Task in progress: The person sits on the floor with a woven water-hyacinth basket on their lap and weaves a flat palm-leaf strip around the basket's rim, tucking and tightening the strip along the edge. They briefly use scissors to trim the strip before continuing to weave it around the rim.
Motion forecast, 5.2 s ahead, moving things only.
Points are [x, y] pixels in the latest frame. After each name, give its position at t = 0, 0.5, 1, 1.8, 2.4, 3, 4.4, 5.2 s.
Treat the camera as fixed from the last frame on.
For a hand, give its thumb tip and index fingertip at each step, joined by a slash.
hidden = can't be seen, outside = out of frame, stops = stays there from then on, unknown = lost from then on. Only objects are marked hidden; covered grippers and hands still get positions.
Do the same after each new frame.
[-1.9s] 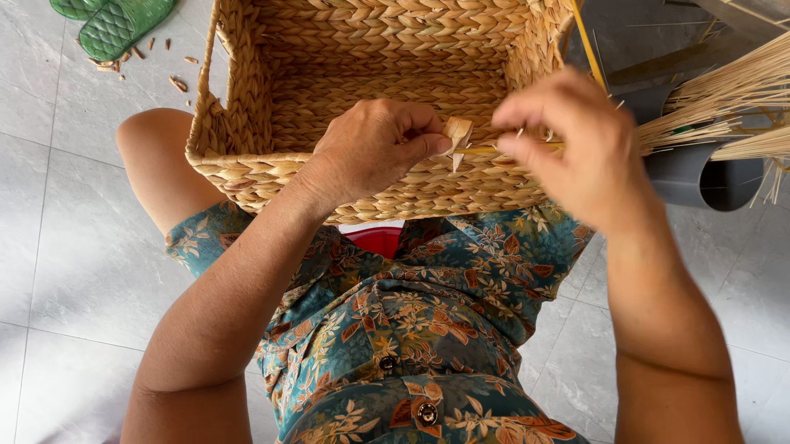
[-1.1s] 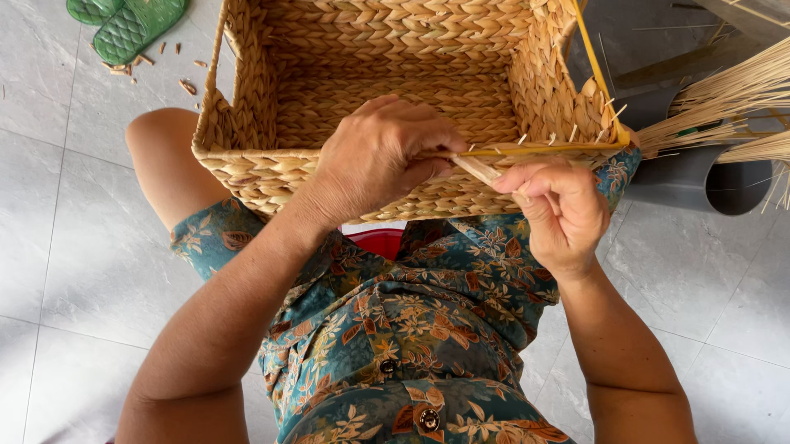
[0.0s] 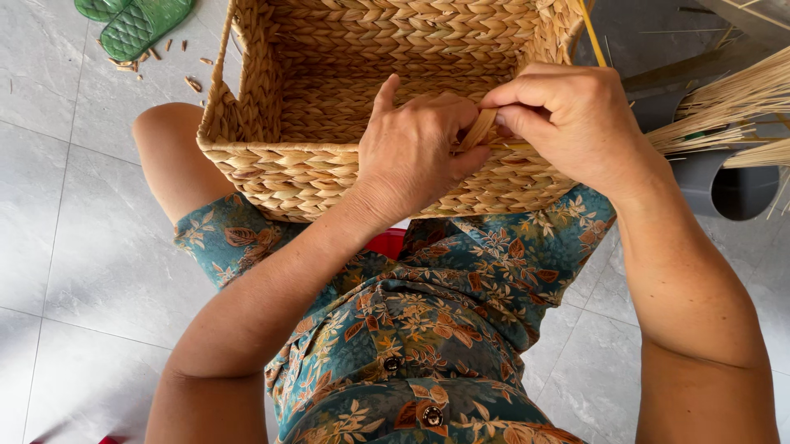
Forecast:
woven water-hyacinth basket: [397, 86] [400, 96] [399, 95] [405, 98] [405, 99] [388, 127] [397, 159] [397, 159]
short palm-leaf strip: [479, 127] [476, 139] [478, 149] [486, 169] [481, 146] [457, 183] [498, 242] [498, 242]
long palm-leaf strip: hidden hidden hidden hidden hidden outside [481, 170] [505, 194]
left hand: [485, 157]/[471, 123] [475, 164]/[459, 131] [465, 142]/[454, 143] [460, 160]/[460, 146] [479, 161]/[462, 157] [452, 192]/[426, 190] [472, 293]/[476, 291] [395, 381]/[393, 399]
right hand: [499, 113]/[490, 101] [492, 136]/[488, 124] [497, 150]/[493, 142] [488, 177]/[500, 177] [538, 120]/[537, 107] outside [480, 306]/[469, 290] [478, 282]/[456, 274]

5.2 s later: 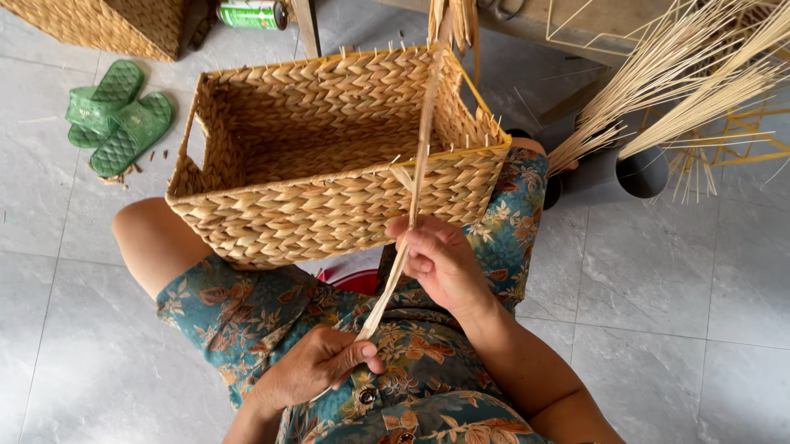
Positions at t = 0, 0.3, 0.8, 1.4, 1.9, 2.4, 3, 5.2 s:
woven water-hyacinth basket: [336, 154] [336, 154] [336, 154] [336, 154] [316, 149] [306, 149] [304, 149] [294, 149]
short palm-leaf strip: [402, 178] [402, 178] [402, 178] [402, 178] [388, 181] [379, 192] hidden [367, 163]
long palm-leaf strip: [420, 173] [454, 196] [439, 250] [707, 259] [433, 172] [407, 176] [475, 169] [366, 91]
left hand: [371, 346]/[376, 372] [357, 352]/[366, 380] [334, 361]/[344, 387] [329, 203]/[331, 186] [369, 172]/[371, 163] [364, 180]/[365, 172] [365, 181]/[358, 172] [358, 174]/[351, 171]
right hand: [414, 238]/[397, 237] [437, 221]/[425, 229] [539, 178]/[517, 186] [714, 208]/[723, 204] [444, 176]/[451, 173] [412, 179]/[422, 176] [371, 165]/[378, 166] [400, 42]/[401, 65]

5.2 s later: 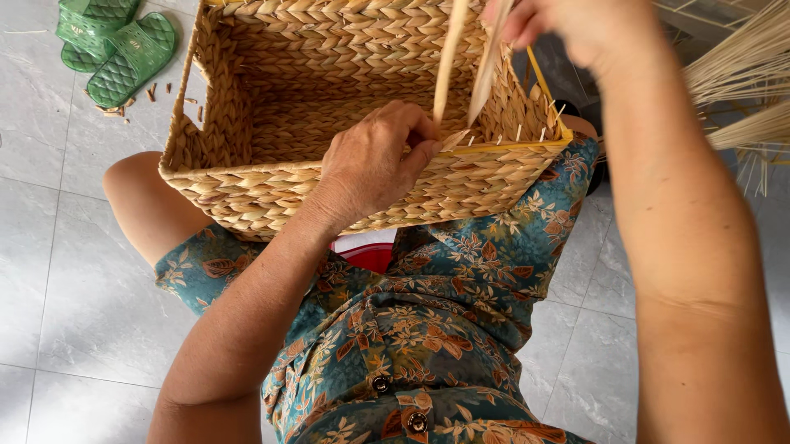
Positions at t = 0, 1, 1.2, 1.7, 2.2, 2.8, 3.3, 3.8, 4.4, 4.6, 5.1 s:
long palm-leaf strip: [454, 43] [420, 74] [410, 75] [506, 290] [571, 249] [501, 74] [461, 46] [461, 46] [473, 52] [465, 54] [460, 61]
left hand: [434, 148]/[424, 141] [434, 155]/[423, 136] [436, 144]/[422, 143] [434, 140]/[418, 149] [434, 133]/[415, 130] [432, 152]/[434, 142] [444, 136]/[436, 147] [459, 136]/[444, 138] [465, 137]/[449, 146] [460, 144]/[447, 147] [444, 164]/[436, 148]
right hand: outside/[497, 10] [433, 65]/[427, 77] [476, 127]/[475, 104] [524, 265]/[532, 250] [535, 233]/[521, 219] [575, 32]/[534, 62] unknown

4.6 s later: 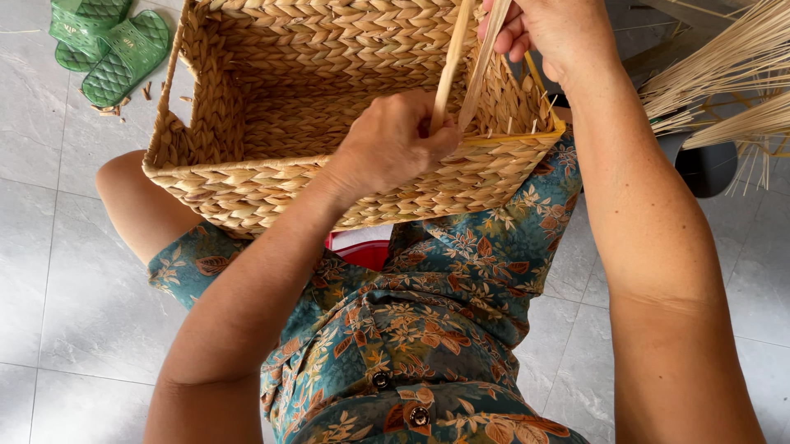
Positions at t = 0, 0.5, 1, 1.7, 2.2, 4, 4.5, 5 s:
woven water-hyacinth basket: [348, 105] [346, 107] [344, 107] [340, 105] [340, 102] [333, 112] stops
long palm-leaf strip: [457, 49] [452, 57] [435, 71] [432, 126] [469, 312] [467, 71] [455, 69] [445, 73]
left hand: [453, 141]/[441, 144] [438, 161]/[429, 146] [432, 168]/[429, 128] [428, 134]/[418, 141] [432, 129]/[411, 147] [428, 169]/[419, 154] [421, 169]/[408, 145] [426, 153]/[418, 148]
right hand: outside/[491, 5] outside/[477, 13] [452, 7]/[448, 34] [439, 198]/[444, 195] [437, 200]/[426, 183] unknown

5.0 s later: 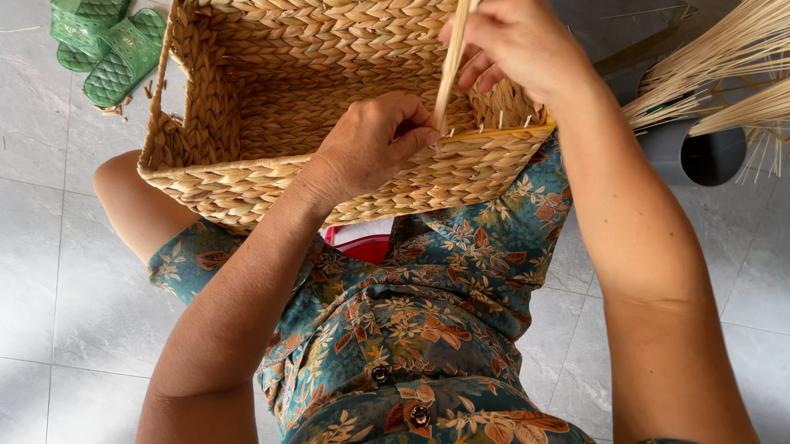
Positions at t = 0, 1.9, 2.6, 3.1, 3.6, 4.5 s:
long palm-leaf strip: [453, 55] [454, 52] [482, 66] [468, 69] [456, 75] [609, 241]
left hand: [435, 139]/[426, 134] [448, 136]/[431, 134] [460, 151]/[436, 142] [453, 156]/[441, 136] [450, 128]/[435, 134] [440, 126]/[434, 122]

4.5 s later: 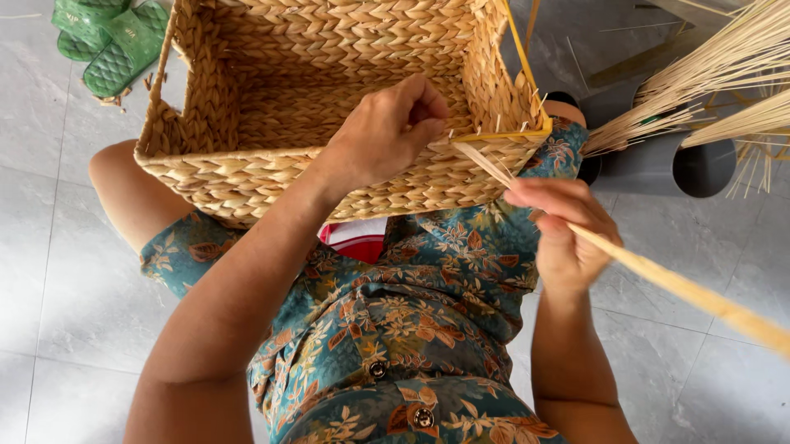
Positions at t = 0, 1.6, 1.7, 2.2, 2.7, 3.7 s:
long palm-leaf strip: [605, 244] [493, 67] [488, 66] [460, 97] [493, 201] [531, 61]
left hand: [441, 126]/[436, 122] [453, 154]/[440, 143] [454, 153]/[443, 141] [459, 144]/[441, 131] [454, 133]/[433, 136] [454, 146]/[458, 131]

